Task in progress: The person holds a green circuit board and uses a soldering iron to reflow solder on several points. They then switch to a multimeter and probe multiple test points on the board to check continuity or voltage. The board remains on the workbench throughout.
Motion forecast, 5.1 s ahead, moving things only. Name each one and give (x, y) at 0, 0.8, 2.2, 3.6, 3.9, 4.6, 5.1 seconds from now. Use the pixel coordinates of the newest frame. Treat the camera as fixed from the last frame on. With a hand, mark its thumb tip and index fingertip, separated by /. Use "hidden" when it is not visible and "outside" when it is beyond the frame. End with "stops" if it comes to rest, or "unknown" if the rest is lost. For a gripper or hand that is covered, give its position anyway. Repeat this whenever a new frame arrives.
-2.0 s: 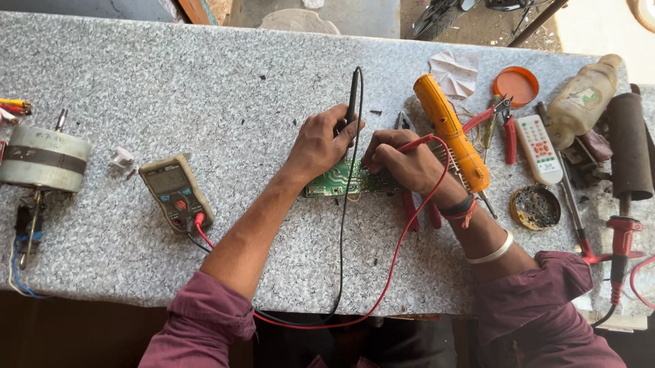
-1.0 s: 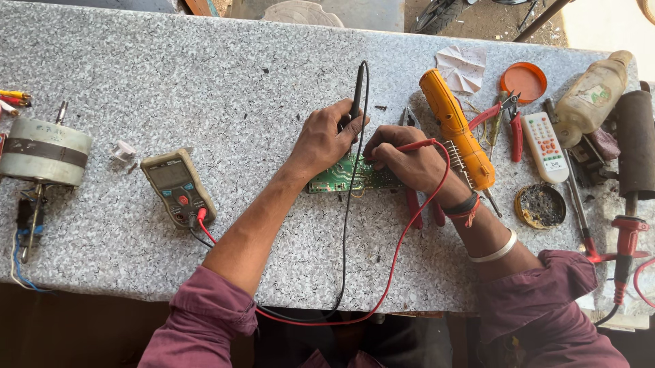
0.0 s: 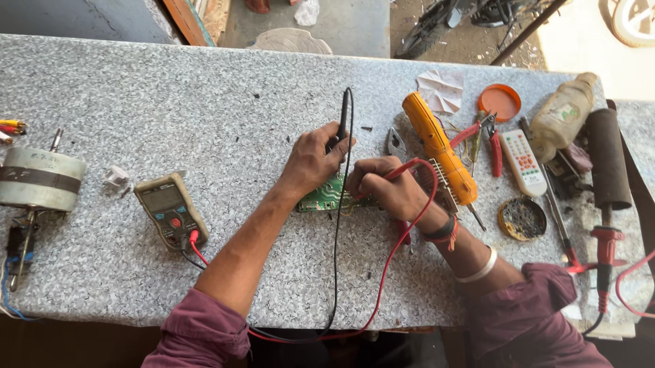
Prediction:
black multimeter probe: (343, 123) (342, 124) (342, 126) (342, 135) (328, 127) (316, 125) (322, 129)
red multimeter probe: (387, 178) (396, 167) (393, 172) (383, 180) (398, 161) (368, 193) (360, 175)
left hand: (354, 140)/(343, 144) (356, 141)/(344, 146) (355, 143)/(343, 146) (358, 155)/(338, 160) (349, 139)/(343, 137) (342, 127)/(337, 135) (345, 130)/(337, 135)
right hand: (366, 183)/(359, 192) (374, 170)/(367, 180) (368, 184)/(364, 192) (366, 192)/(361, 199) (365, 154)/(360, 154) (363, 239)/(336, 181) (346, 207)/(341, 163)

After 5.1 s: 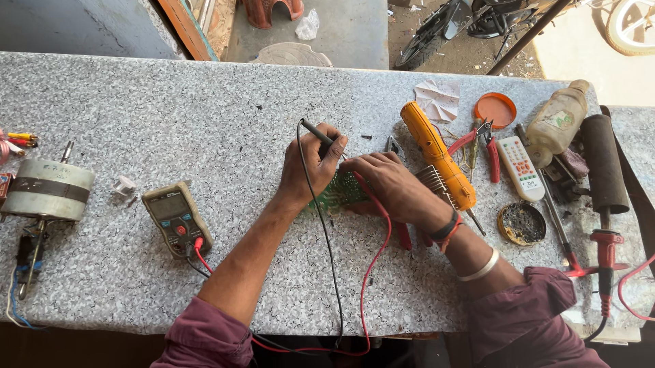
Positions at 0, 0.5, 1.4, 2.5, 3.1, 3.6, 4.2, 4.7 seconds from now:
black multimeter probe: (322, 137) (300, 129) (331, 141) (330, 137) (330, 137) (321, 131) (300, 124) (312, 128)
red multimeter probe: (360, 181) (406, 157) (403, 165) (379, 168) (381, 170) (381, 165) (377, 187) (374, 187)
green circuit board: (345, 191) (338, 183) (338, 183) (341, 183) (342, 182) (332, 181) stops
left hand: (345, 138)/(337, 142) (324, 122)/(330, 135) (354, 146)/(342, 160) (352, 146)/(343, 155) (354, 144)/(344, 156) (346, 137)/(339, 153) (325, 123)/(322, 139) (334, 129)/(330, 146)
right hand: (347, 212)/(341, 169) (379, 144)/(364, 142) (379, 171)/(372, 172) (356, 180)/(359, 158) (364, 182)/(361, 161) (360, 170)/(361, 156) (349, 192)/(349, 181) (351, 197)/(349, 189)

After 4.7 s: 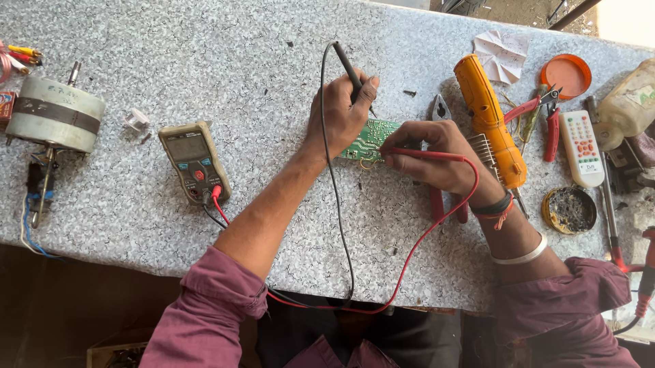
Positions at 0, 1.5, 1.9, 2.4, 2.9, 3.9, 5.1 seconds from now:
red multimeter probe: (418, 153) (428, 143) (425, 145) (426, 146) (443, 136) (440, 136) (435, 143)
right hand: (389, 162)/(387, 153) (395, 152)/(392, 147) (394, 151)/(390, 148) (397, 151)/(393, 147) (411, 141)/(406, 140) (409, 144)/(404, 143) (404, 151)/(398, 152)

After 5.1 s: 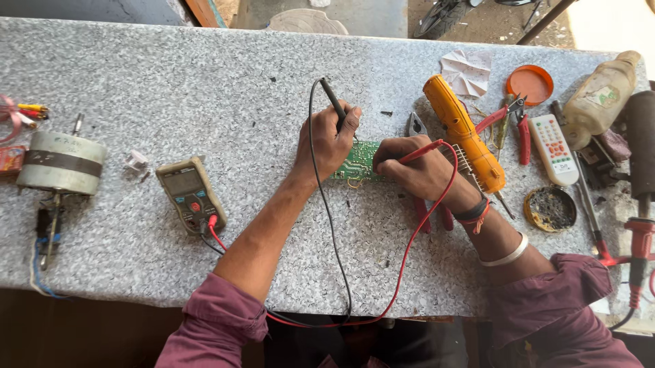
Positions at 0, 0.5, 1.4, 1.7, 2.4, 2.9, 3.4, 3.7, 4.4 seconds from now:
black multimeter probe: (337, 105) (337, 106) (309, 115) (305, 111) (303, 113) (326, 113) (336, 108) stops
red multimeter probe: (411, 156) (410, 158) (379, 159) (376, 157) (374, 156) (401, 160) (411, 159) (413, 156) (426, 145)
left hand: (360, 109)/(353, 126) (360, 108)/(353, 125) (331, 117)/(325, 131) (331, 114)/(325, 130) (327, 113)/(320, 129) (347, 115)/(346, 131) (359, 111)/(356, 125) stops
right hand: (383, 167)/(379, 168) (385, 170)/(381, 170) (360, 178)/(359, 171) (359, 176)/(357, 171) (356, 175)/(358, 172) (381, 174)/(387, 174) (387, 171)/(383, 170) (387, 167)/(380, 169) (398, 149)/(390, 149)

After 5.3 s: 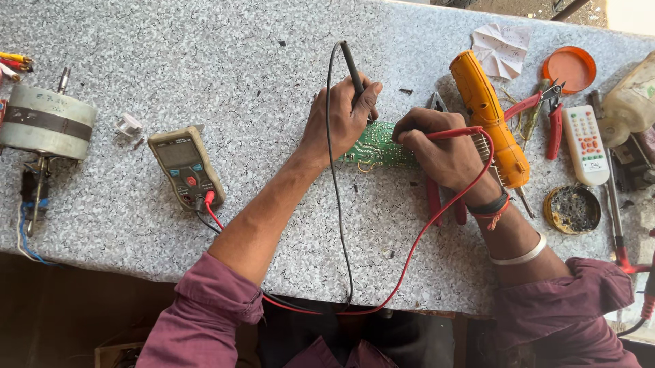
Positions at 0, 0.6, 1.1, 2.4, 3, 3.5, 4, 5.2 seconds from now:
left hand: (380, 85)/(373, 101) (379, 86)/(374, 102) (379, 86)/(372, 103) (376, 83)/(368, 117) stops

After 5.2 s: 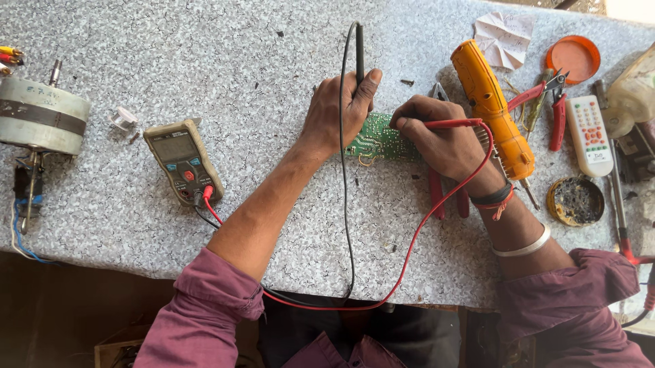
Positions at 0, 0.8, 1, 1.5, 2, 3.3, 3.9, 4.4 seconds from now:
red multimeter probe: (436, 124) (434, 125) (433, 126) (433, 126) (444, 124) (429, 136) (444, 139) (428, 137)
right hand: (402, 123)/(396, 121) (401, 125)/(395, 122) (400, 126)/(394, 122) (400, 126)/(394, 123) (408, 119)/(402, 118) (403, 135)/(395, 131) (409, 138)/(400, 137) (402, 140)/(396, 137)

